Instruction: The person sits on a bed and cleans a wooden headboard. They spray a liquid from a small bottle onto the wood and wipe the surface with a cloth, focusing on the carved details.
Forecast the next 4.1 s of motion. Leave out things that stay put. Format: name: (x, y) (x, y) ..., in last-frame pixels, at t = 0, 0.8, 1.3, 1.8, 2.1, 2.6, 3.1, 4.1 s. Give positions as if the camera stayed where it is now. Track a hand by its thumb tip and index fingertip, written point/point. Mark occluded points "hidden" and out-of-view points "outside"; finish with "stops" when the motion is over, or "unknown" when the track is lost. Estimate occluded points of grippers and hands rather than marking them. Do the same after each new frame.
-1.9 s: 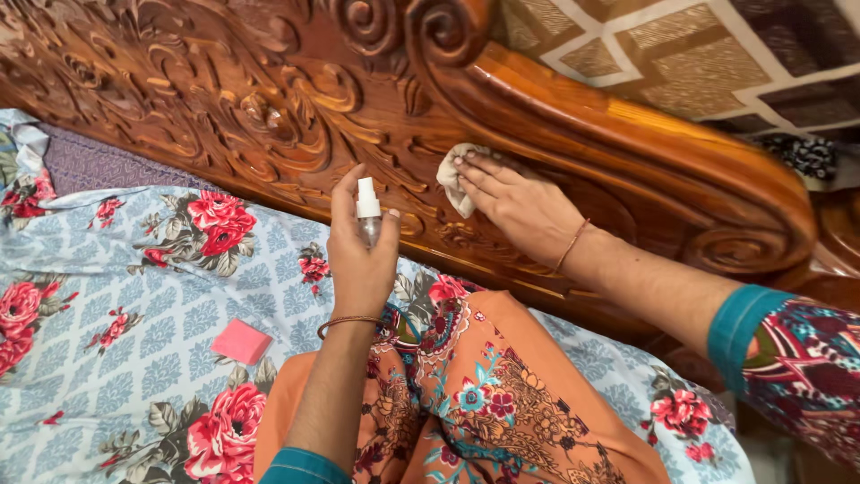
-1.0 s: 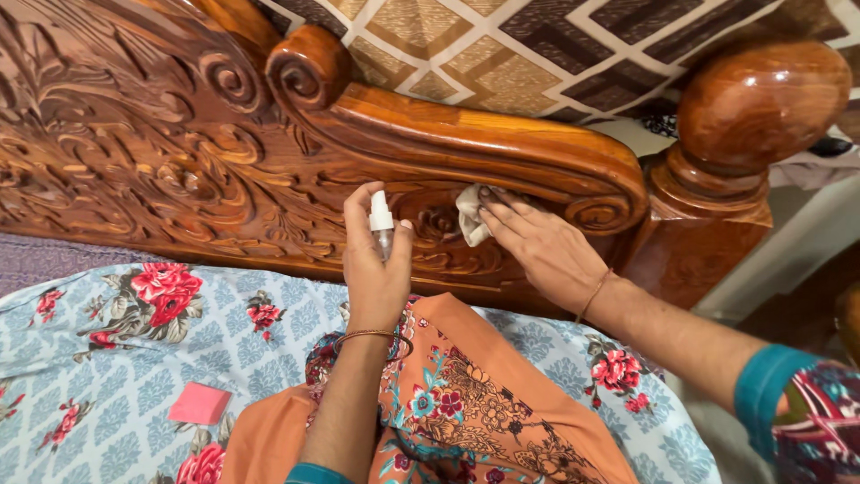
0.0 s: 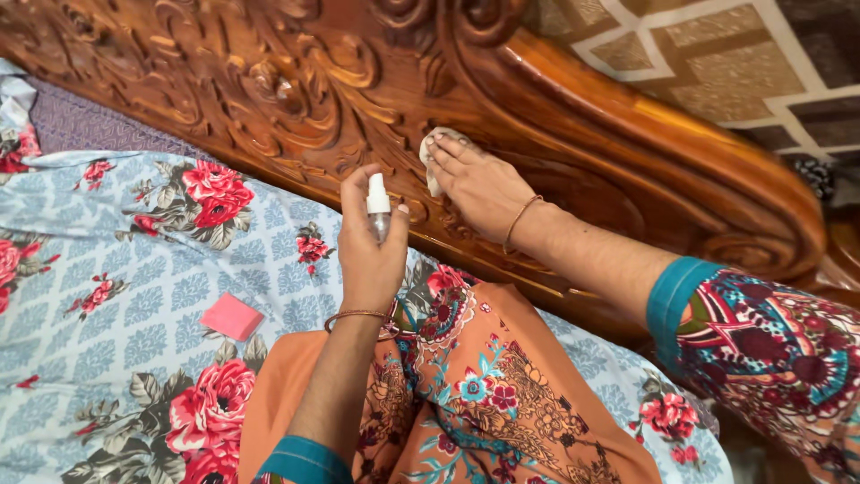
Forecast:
small clear spray bottle with white nozzle: (379, 208) (326, 205) (342, 210) (380, 194) (425, 198) (487, 206) (478, 192) (567, 176)
crumpled off-white cloth: (434, 157) (357, 113) (381, 133) (460, 188) (493, 217) (537, 245) (534, 238) (722, 172)
left hand: (401, 207)/(375, 169) (348, 205)/(317, 168) (363, 209)/(332, 172) (412, 187)/(371, 148) (467, 197)/(421, 160) (522, 212)/(494, 166) (515, 194)/(480, 151) (594, 181)/(581, 126)
right hand: (453, 188)/(431, 156) (380, 137)/(365, 113) (402, 146)/(402, 136) (484, 171)/(454, 189) (495, 226)/(480, 222) (541, 247)/(514, 230) (561, 224)/(535, 230) (746, 202)/(732, 189)

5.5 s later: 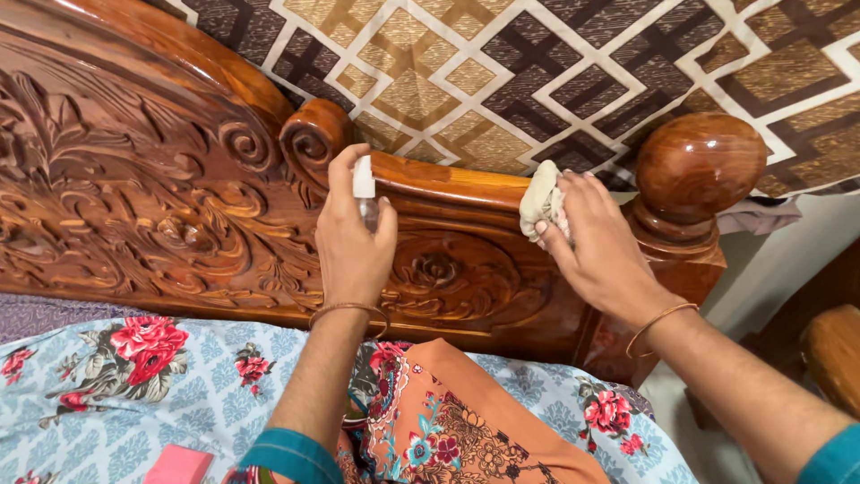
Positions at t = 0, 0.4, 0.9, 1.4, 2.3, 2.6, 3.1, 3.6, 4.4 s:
small clear spray bottle with white nozzle: (364, 192) (326, 217) (321, 225) (331, 231) (339, 232) (329, 232) (334, 223) (340, 222) (404, 202)
crumpled off-white cloth: (543, 202) (474, 184) (358, 149) (364, 172) (355, 168) (342, 170) (362, 157) (366, 161) (458, 192)
left hand: (379, 198)/(358, 145) (343, 214)/(316, 172) (337, 223)/(305, 181) (349, 228)/(317, 187) (357, 231)/(327, 191) (348, 228)/(314, 189) (350, 220)/(317, 181) (360, 217)/(326, 179) (419, 209)/(397, 155)
right hand: (541, 226)/(558, 178) (474, 212)/(471, 168) (350, 172)/(361, 158) (379, 195)/(354, 160) (361, 179)/(346, 145) (359, 184)/(348, 144) (350, 193)/(373, 151) (356, 188)/(359, 144) (482, 212)/(453, 169)

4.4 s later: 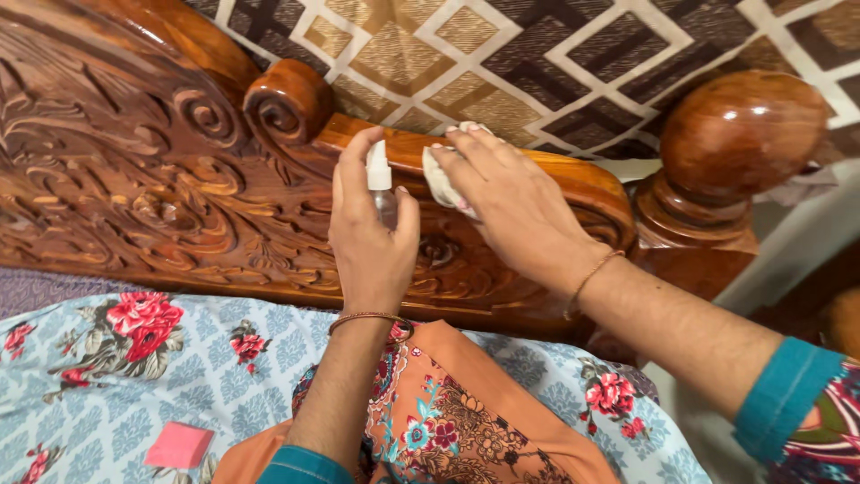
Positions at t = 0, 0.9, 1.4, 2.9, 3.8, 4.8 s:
small clear spray bottle with white nozzle: (380, 183) (393, 201) (301, 209) (395, 211) (397, 188) (383, 210)
crumpled off-white cloth: (445, 172) (553, 196) (396, 151) (593, 206) (405, 129) (574, 209)
left hand: (398, 191)/(372, 129) (405, 221)/(392, 161) (325, 211)/(287, 160) (405, 225)/(396, 163) (411, 217)/(387, 146) (389, 224)/(383, 163)
right hand: (471, 195)/(440, 145) (543, 214)/(547, 161) (393, 174)/(381, 118) (596, 259)/(610, 190) (398, 121)/(413, 147) (572, 245)/(573, 190)

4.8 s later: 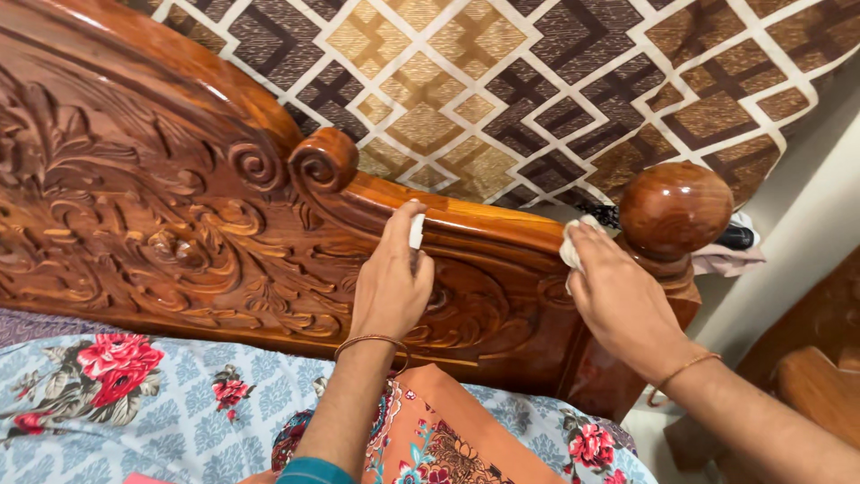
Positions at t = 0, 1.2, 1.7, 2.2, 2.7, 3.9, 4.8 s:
small clear spray bottle with white nozzle: (415, 242) (279, 223) (350, 231) (395, 239) (390, 243) (386, 244) (391, 232)
crumpled off-white cloth: (575, 242) (362, 163) (401, 192) (545, 224) (533, 225) (542, 230) (582, 217)
left hand: (420, 254)/(416, 202) (299, 224)/(262, 178) (365, 235)/(342, 190) (400, 247)/(393, 197) (396, 248)/(388, 197) (395, 252)/(384, 201) (398, 241)/(390, 190)
right hand: (576, 272)/(574, 227) (360, 171)/(360, 134) (430, 228)/(392, 178) (553, 262)/(546, 212) (534, 252)/(527, 209) (549, 265)/(542, 213) (584, 219)/(583, 220)

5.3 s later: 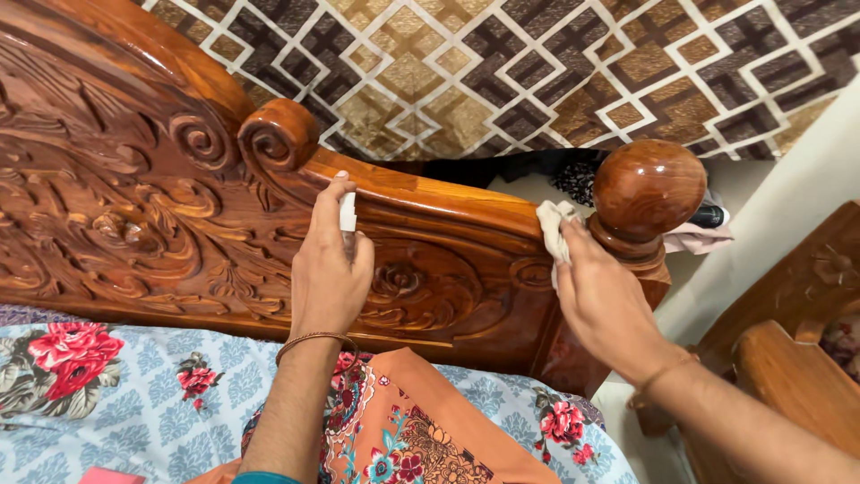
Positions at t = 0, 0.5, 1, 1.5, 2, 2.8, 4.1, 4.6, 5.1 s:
small clear spray bottle with white nozzle: (348, 225) (349, 224) (346, 225) (347, 226) (309, 235) (220, 281) (264, 279) (292, 268) (258, 279)
crumpled off-white cloth: (556, 229) (551, 215) (543, 206) (559, 233) (501, 210) (288, 177) (406, 216) (458, 221) (343, 208)
left hand: (355, 236)/(343, 180) (356, 235)/(345, 181) (354, 236)/(340, 179) (357, 235)/(343, 181) (322, 241)/(300, 193) (236, 280)/(204, 242) (281, 281)/(251, 237) (307, 270)/(282, 228) (274, 282)/(243, 238)
right hand: (562, 265)/(566, 224) (561, 231)/(566, 225) (555, 224)/(562, 220) (574, 262)/(574, 237) (505, 236)/(503, 207) (325, 233)/(278, 207) (448, 263)/(404, 235) (497, 276)/(455, 246) (379, 258)/(336, 225)

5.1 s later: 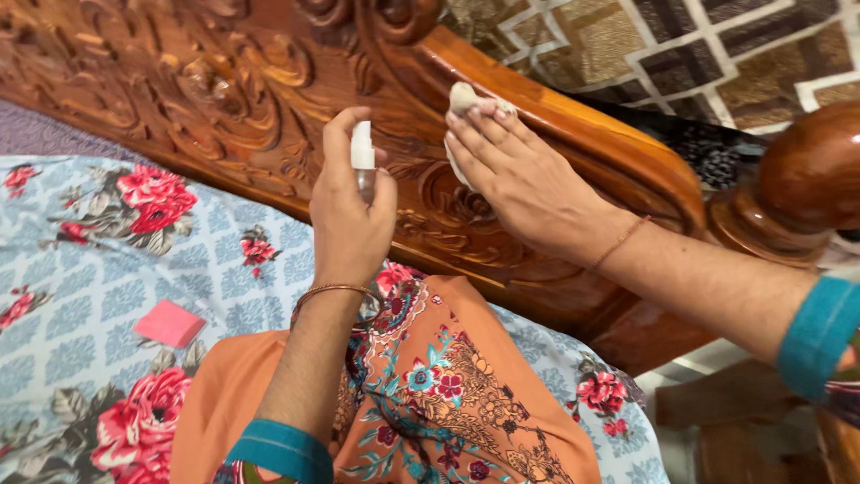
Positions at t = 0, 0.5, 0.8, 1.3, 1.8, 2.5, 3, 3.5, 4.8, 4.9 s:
small clear spray bottle with white nozzle: (363, 163) (317, 165) (331, 172) (370, 165) (461, 164) (453, 158) (350, 156) (272, 147) (346, 153) (365, 154)
crumpled off-white cloth: (468, 114) (378, 50) (402, 102) (518, 159) (602, 204) (580, 184) (448, 133) (335, 71) (443, 132) (463, 140)
left hand: (377, 171)/(363, 114) (334, 170)/(309, 114) (347, 179)/(325, 122) (385, 172)/(373, 115) (473, 176)/(474, 116) (464, 168)/(462, 108) (367, 162)/(346, 102) (292, 153)/(257, 89) (361, 162)/(340, 95) (381, 160)/(362, 91)
right hand: (486, 181)/(453, 132) (392, 130)/(360, 72) (418, 171)/(388, 122) (529, 219)/(506, 177) (608, 263)/(590, 220) (590, 244)/(567, 194) (456, 189)/(433, 144) (349, 125)/(327, 47) (464, 184)/(435, 136) (482, 191)/(456, 149)

